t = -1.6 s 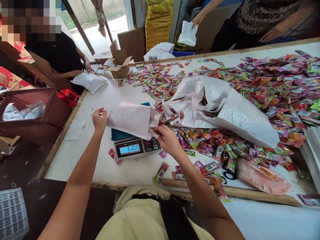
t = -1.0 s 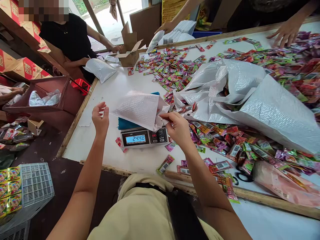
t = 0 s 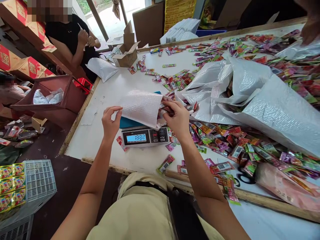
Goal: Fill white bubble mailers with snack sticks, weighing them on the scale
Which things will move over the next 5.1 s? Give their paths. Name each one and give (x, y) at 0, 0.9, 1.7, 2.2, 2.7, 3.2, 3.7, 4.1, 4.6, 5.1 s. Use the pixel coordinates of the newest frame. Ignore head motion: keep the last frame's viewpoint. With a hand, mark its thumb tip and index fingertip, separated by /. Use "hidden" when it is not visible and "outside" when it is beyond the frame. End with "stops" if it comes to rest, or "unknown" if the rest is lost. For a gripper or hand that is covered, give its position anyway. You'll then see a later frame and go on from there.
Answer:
bunch of snack sticks: (167, 105) (173, 112) (190, 116) (193, 128) (197, 138) (178, 159) (185, 160) (182, 154) hidden hidden
left hand: (121, 111)/(123, 109) (119, 115)/(121, 114) (119, 115)/(122, 114) (132, 121)/(134, 121) (192, 140)/(186, 140) (190, 161)/(184, 159) (191, 159)/(185, 159) (185, 151)/(182, 153) unknown
right hand: (165, 112)/(161, 102) (177, 113)/(177, 106) (196, 119)/(200, 111) unknown

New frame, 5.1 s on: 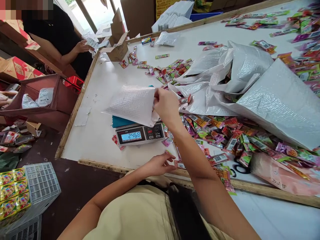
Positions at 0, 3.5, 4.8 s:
white bubble mailer: (282, 103) (133, 108) (136, 108)
left hand: (177, 169)/(177, 161) (109, 110)/(102, 109) (104, 117)/(95, 114)
right hand: (157, 99)/(154, 99) (154, 83)/(153, 82) (149, 118)/(147, 110)

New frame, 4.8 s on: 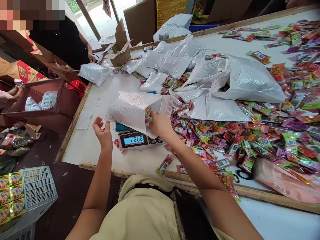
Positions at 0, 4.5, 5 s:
white bubble mailer: (253, 80) (113, 99) (137, 109)
left hand: (108, 121)/(99, 118) (96, 105)/(103, 102) (110, 112)/(105, 112)
right hand: (152, 122)/(150, 114) (147, 93)/(141, 103) (173, 96)/(165, 98)

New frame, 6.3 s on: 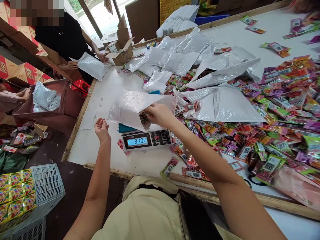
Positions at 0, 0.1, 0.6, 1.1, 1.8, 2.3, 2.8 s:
few snack sticks: (145, 117) (147, 116) (164, 115) (152, 117) (204, 125) (212, 130) (159, 114)
left hand: (105, 120)/(101, 119) (105, 120)/(101, 120) (107, 119)/(104, 118) (108, 120)/(105, 119) (107, 121)/(104, 120) (109, 120)/(105, 117) (116, 120)/(113, 117)
right hand: (149, 115)/(143, 114) (154, 114)/(150, 114) (176, 118)/(172, 116) (161, 118)/(160, 117) (221, 131)/(232, 127) (230, 138)/(238, 135) (168, 120)/(160, 111)

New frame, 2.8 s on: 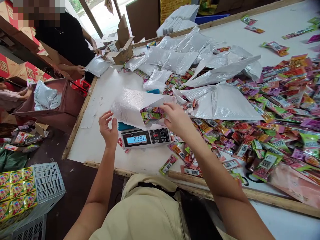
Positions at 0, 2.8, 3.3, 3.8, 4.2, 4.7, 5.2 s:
white bubble mailer: (140, 109) (103, 80) (94, 67) stops
white bubble mailer: (224, 103) (215, 98) (269, 100) (139, 108) (139, 111) (136, 111) (136, 111)
left hand: (115, 118)/(112, 114) (114, 81)/(108, 82) (148, 96)/(160, 100) (114, 109)/(114, 109) (109, 107)/(106, 106) (98, 115)/(92, 111) (104, 117)/(100, 114)
right hand: (166, 118)/(158, 109) (227, 107)/(222, 102) outside (149, 79)/(149, 83) (172, 96)/(170, 94) (160, 111)/(152, 105) (141, 113)/(139, 109)

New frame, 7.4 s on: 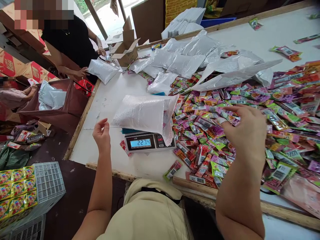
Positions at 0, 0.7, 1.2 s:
few snack sticks: (218, 115) (169, 108) (168, 113)
right hand: (221, 119)/(221, 108) (169, 113)/(163, 112) (172, 111)/(168, 113)

